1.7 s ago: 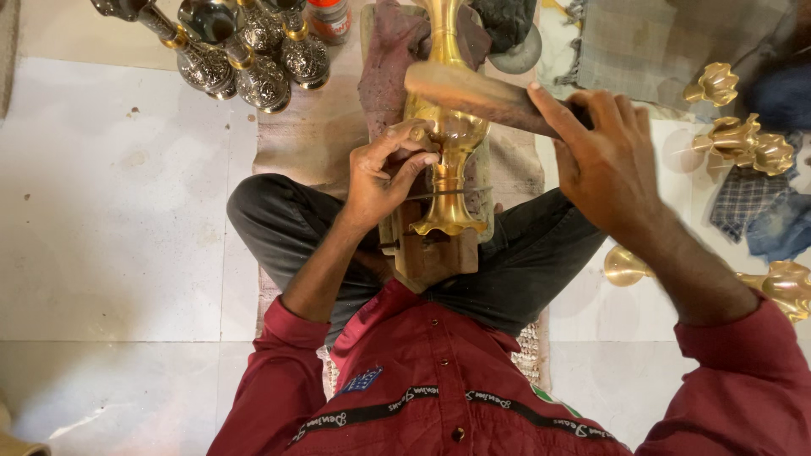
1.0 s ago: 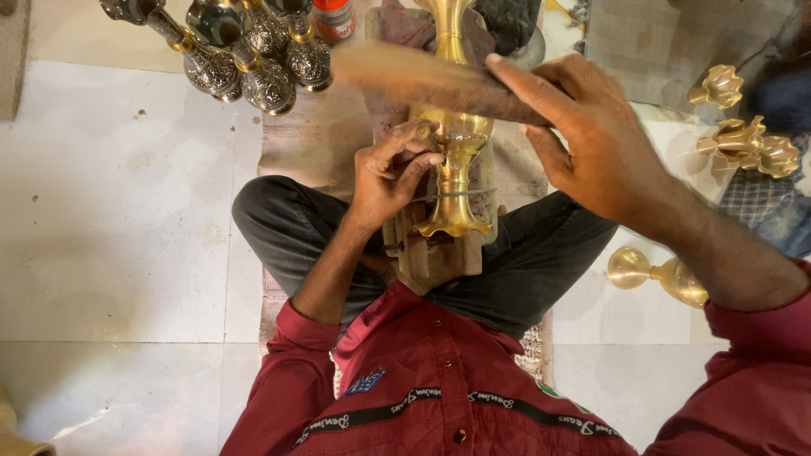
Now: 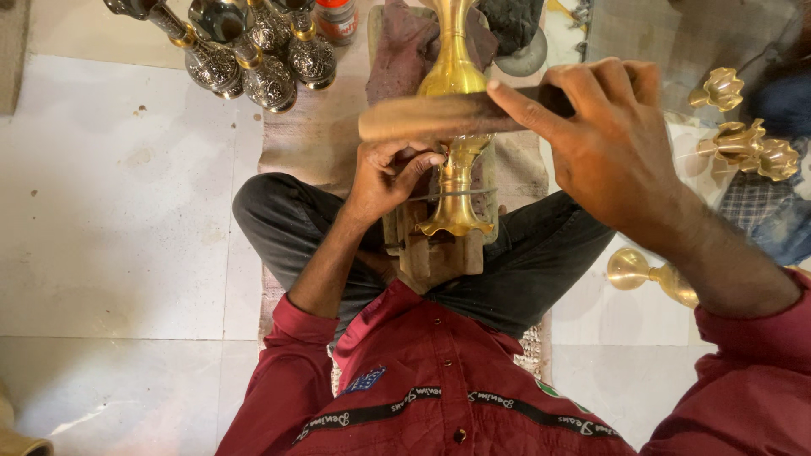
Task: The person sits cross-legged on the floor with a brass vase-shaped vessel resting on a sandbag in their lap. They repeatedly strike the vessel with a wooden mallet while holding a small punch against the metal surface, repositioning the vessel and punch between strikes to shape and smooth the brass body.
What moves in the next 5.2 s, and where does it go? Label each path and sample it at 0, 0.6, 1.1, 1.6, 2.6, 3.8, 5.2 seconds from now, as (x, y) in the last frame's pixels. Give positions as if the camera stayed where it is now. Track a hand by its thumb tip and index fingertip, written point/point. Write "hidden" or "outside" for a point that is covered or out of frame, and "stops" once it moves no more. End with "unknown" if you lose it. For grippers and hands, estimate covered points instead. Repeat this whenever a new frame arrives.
wooden mallet: (463, 114) (464, 92) (478, 96) (511, 109) (523, 178) (550, 161) (588, 143)
small metal punch: (435, 146) (435, 141) (437, 143) (426, 143) (422, 183) (430, 157) (492, 153)
left hand: (441, 153)/(441, 129) (440, 157)/(439, 143) (438, 157)/(435, 141) (428, 150)/(422, 128) (418, 182)/(399, 166) (441, 158)/(443, 116) (479, 170)/(512, 134)
right hand: (549, 119)/(502, 78) (549, 124)/(517, 76) (562, 122)/(523, 94) (575, 143)/(558, 101) (471, 223)/(481, 213) (524, 216)/(535, 197) (547, 190)/(573, 162)

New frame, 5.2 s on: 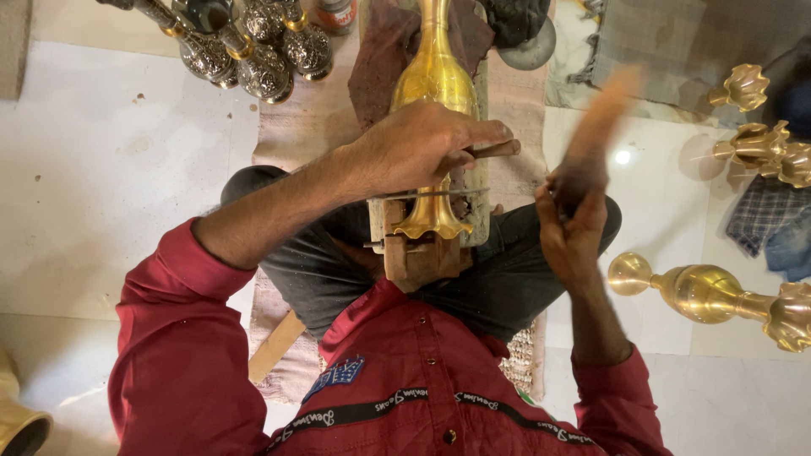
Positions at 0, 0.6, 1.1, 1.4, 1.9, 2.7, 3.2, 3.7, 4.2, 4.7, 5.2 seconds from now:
wooden mallet: (593, 142) (509, 142) (513, 142) (514, 129) (513, 125) (483, 103) (472, 113) (499, 122) (474, 89) (452, 125) (471, 113)
small metal punch: (489, 151) (481, 152) (474, 155) (463, 148) (468, 149) (444, 143) (426, 148) (451, 143) (441, 141) (443, 144) (444, 148)
left hand: (475, 168)/(510, 132) (463, 165)/(500, 132) (461, 167)/(487, 145) (459, 164)/(480, 131) (447, 160)/(473, 129) (439, 159)/(452, 134) (427, 158)/(425, 130) (444, 162)/(453, 119) (434, 163)/(446, 122) (434, 166)/(446, 137) (439, 166)/(450, 130)
right hand: (548, 189)/(575, 162) (535, 198)/(552, 140) (550, 188)/(575, 146) (560, 179)/(583, 128) (572, 181)/(560, 121) (553, 143)/(528, 92) (558, 162)/(532, 102) (541, 155)/(557, 139) (528, 125)/(531, 100) (512, 124)/(512, 105) (516, 131)/(515, 104)

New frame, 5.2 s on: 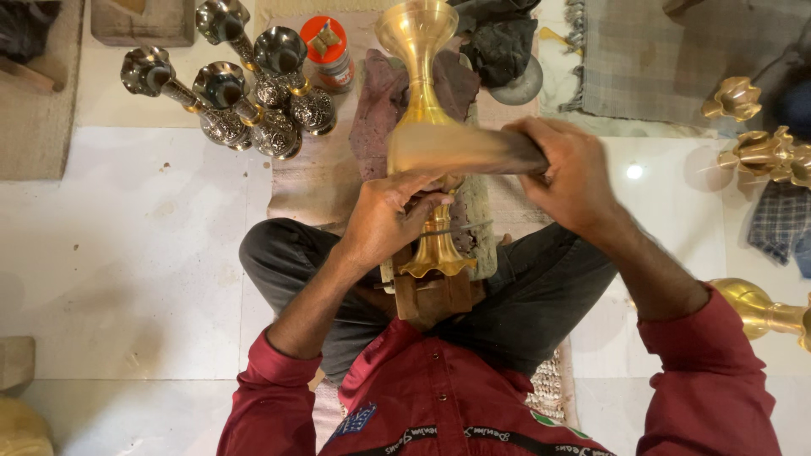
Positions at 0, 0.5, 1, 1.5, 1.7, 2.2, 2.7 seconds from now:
wooden mallet: (469, 149) (536, 114) (521, 136) (500, 160) (494, 149) (497, 98) (474, 115)
left hand: (442, 202)/(450, 168) (444, 201)/(454, 164) (450, 203)/(457, 169) (446, 201)/(458, 166) (433, 198)/(444, 159) (433, 197)/(431, 160) (436, 196)/(437, 166)
right hand: (514, 162)/(510, 138) (512, 164)/(516, 142) (526, 168)/(528, 141) (534, 177)/(538, 151) (530, 179)/(542, 156) (514, 154)/(520, 131) (501, 150)/(497, 120)

